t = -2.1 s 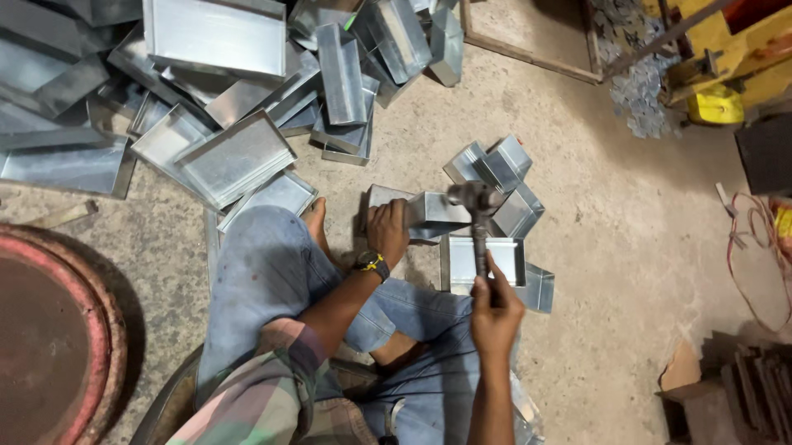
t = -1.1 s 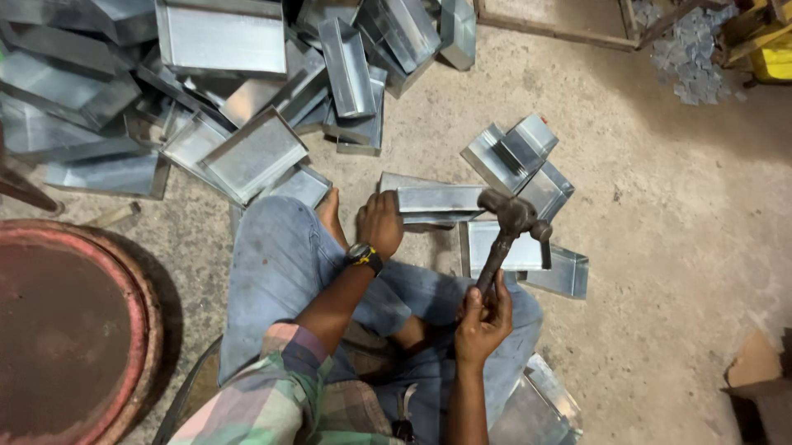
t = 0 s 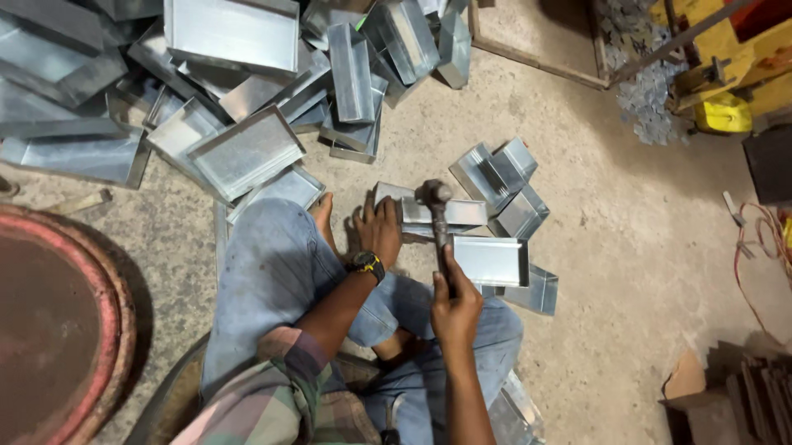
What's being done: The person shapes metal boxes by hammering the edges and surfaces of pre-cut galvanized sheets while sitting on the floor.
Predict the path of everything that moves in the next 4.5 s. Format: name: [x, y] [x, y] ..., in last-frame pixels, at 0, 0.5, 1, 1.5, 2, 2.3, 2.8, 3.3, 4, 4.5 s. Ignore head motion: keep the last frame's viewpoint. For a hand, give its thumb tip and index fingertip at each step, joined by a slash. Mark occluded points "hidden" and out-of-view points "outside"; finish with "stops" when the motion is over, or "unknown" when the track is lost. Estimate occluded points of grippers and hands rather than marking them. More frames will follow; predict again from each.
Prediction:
ball-peen hammer: [439, 218] [442, 213] [433, 221] [451, 221] [504, 231] [502, 233] [462, 241] [463, 228] [458, 229] [508, 240]
galvanized metal box: [443, 215] [439, 209] [422, 237] [415, 233] [448, 216] [451, 222] [449, 217] [444, 215] [441, 211] [426, 224]
left hand: [393, 217]/[389, 196] [393, 217]/[389, 198] [382, 224]/[376, 236] [376, 227]/[373, 235] [405, 210]/[401, 192] [404, 220]/[402, 202] [399, 223]/[399, 204] [401, 223]/[397, 201] [393, 216]/[395, 197] [452, 196]/[456, 190]
right hand: [438, 274]/[449, 249] [440, 272]/[452, 247] [419, 270]/[434, 252] [428, 273]/[443, 253] [478, 287]/[500, 263] [472, 296]/[494, 276] [448, 297]/[461, 277] [449, 289]/[462, 267] [449, 278]/[465, 257] [488, 284]/[506, 268]

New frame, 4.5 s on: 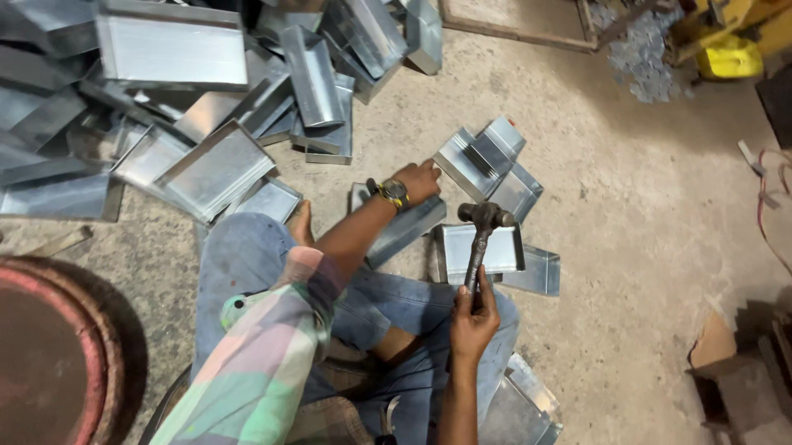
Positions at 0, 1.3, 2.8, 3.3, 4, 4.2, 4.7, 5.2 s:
ball-peen hammer: [480, 237] [429, 231] [480, 242] [436, 222] [469, 240] [469, 245] [493, 291] [485, 275]
galvanized metal box: [403, 226] [390, 266] [363, 198] [359, 180] [392, 268] [392, 268] [406, 234] [226, 50]
left hand: [427, 194]/[431, 187] [398, 263]/[400, 260] [349, 219]/[371, 163] [351, 216]/[367, 161] [399, 271]/[397, 257] [396, 272]/[395, 258] [399, 263]/[384, 192] [282, 115]/[282, 60]
right hand: [463, 287]/[481, 267] [427, 278]/[441, 251] [469, 295]/[489, 272] [442, 271]/[448, 245] [462, 307]/[480, 278] [457, 304]/[476, 280] [472, 317]/[487, 303] [464, 301]/[482, 287]

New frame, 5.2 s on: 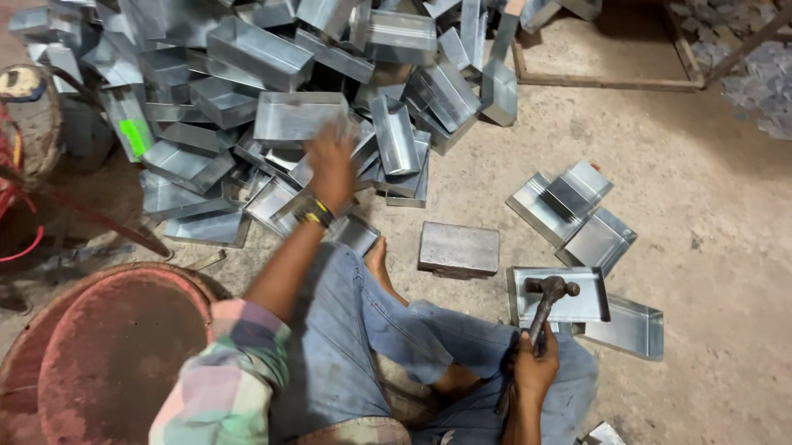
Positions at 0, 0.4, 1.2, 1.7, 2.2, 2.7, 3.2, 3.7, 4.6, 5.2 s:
ball-peen hammer: [546, 305] [557, 305] [568, 319] [561, 309] [555, 306] [523, 266] [531, 273] [538, 267] [509, 248] [577, 247]
galvanized metal box: [301, 117] [279, 164] stops
galvanized metal box: [260, 56] [260, 56] [260, 56] [387, 124] [474, 233] [449, 233] [444, 241] [443, 281] [440, 280] [467, 222]
left hand: [351, 163]/[348, 122] [530, 322]/[531, 305] [355, 109]/[336, 77] [381, 156]/[383, 149] [503, 269]/[502, 236] [449, 263]/[450, 212] [451, 268]/[446, 218] [451, 277]/[454, 288] [452, 275]/[453, 285] [479, 256]/[442, 206]
right hand: [523, 332]/[545, 319] [532, 331]/[549, 321] [543, 343]/[563, 335] [536, 338]/[552, 329] [529, 340]/[548, 329] [521, 322]/[536, 299] [535, 319]/[547, 290] [530, 331]/[549, 304] [512, 300]/[523, 270] [564, 318]/[587, 290]

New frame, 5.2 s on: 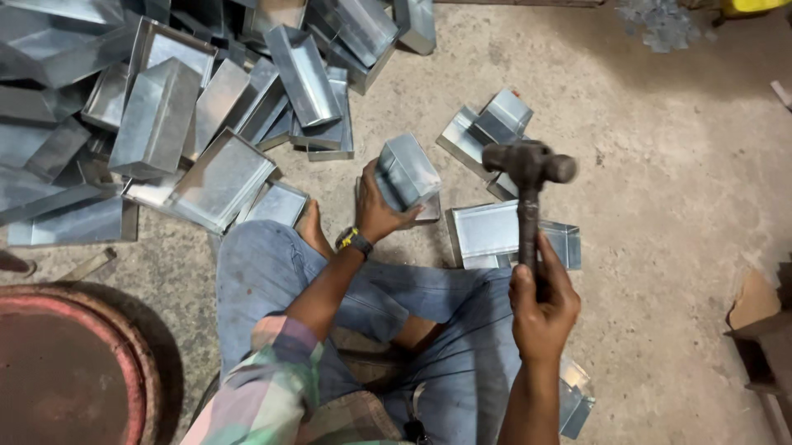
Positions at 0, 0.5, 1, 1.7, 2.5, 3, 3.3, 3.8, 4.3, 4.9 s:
ball-peen hammer: [528, 193] [452, 209] [472, 246] [479, 252] [466, 253] [539, 263] [548, 269] [517, 251] [457, 219] [508, 214]
galvanized metal box: [407, 173] [394, 167] [368, 166] [130, 64] stops
galvanized metal box: [490, 230] [490, 230] [490, 230] [490, 230] [490, 230] [487, 225] [499, 187] [381, 199] [395, 182] [388, 206]
rectangular steel anvil block: [423, 210] [423, 210] [423, 210] [423, 210] [413, 208] [403, 216] [403, 216] [403, 216] [403, 216] hidden
left hand: [421, 206]/[375, 155] [415, 202]/[365, 154] [381, 200]/[347, 138] [361, 151]/[342, 138] [342, 183]/[335, 180] [484, 263]/[493, 254] [469, 215]/[473, 211] [412, 209]/[392, 171] [412, 192]/[406, 151] [400, 228]/[402, 178]
right hand: [520, 268]/[539, 236] [465, 274]/[475, 246] [462, 284]/[477, 264] [470, 278]/[475, 269] [466, 282]/[462, 269] [505, 297]/[522, 286] [510, 298]/[527, 290] [479, 297]/[511, 278] [460, 256]/[477, 233] [471, 273]/[498, 251]

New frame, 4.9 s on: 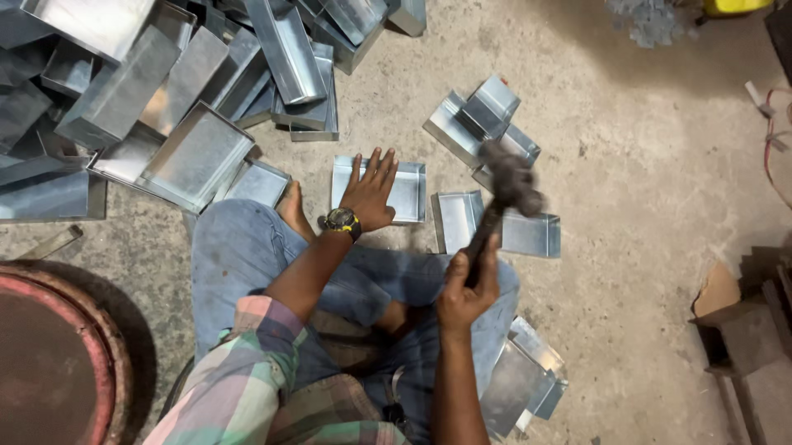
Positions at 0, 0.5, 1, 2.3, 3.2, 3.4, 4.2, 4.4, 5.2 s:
ball-peen hammer: [500, 204] [460, 206] [487, 208] [438, 196] [462, 200] [484, 206] [390, 206] [452, 213] [484, 190]
galvanized metal box: [379, 190] [379, 195] [384, 179] [382, 199] [378, 185] [379, 185] [411, 190] [403, 191] [399, 177]
left hand: [389, 215]/[394, 164] [382, 178]/[388, 165] [397, 196]/[391, 147] [399, 217]/[391, 169] [384, 189]/[383, 163] [376, 184]/[377, 150] [362, 202]/[353, 178] [362, 189]/[361, 169] [364, 174]/[355, 156]
right hand: [461, 261]/[488, 240] [447, 252]/[466, 229] [463, 258]/[486, 237] [440, 236]/[454, 214] [448, 253]/[465, 233] [468, 265]/[487, 242] [397, 256]/[411, 229] [432, 276]/[461, 248] [473, 257]/[495, 224]

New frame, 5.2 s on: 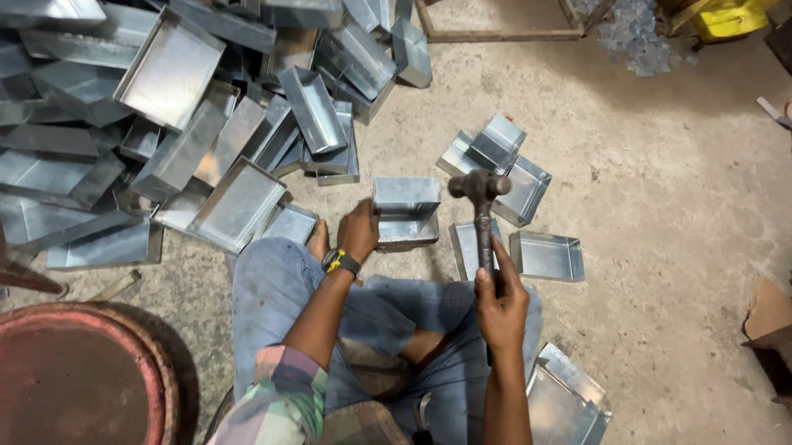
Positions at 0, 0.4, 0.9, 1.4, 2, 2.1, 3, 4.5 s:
ball-peen hammer: [481, 210] [583, 233] [483, 232] [507, 223] [404, 215] [406, 220] [503, 244] [471, 209]
galvanized metal box: [406, 208] [388, 224] [384, 223] [416, 221] [412, 221] [409, 223] [400, 225] [393, 227]
left hand: [376, 210]/[367, 195] [386, 231]/[386, 210] [379, 222]/[382, 211] [387, 240]/[378, 216] [386, 238]/[377, 219] [384, 237]/[375, 219] [352, 239]/[340, 214] [385, 213]/[385, 202]
right hand: [478, 271]/[495, 240] [521, 295]/[559, 275] [466, 289]/[483, 264] [491, 293]/[513, 262] [414, 283]/[424, 251] [409, 278]/[418, 249] [472, 304]/[497, 281] [471, 278]/[481, 242]

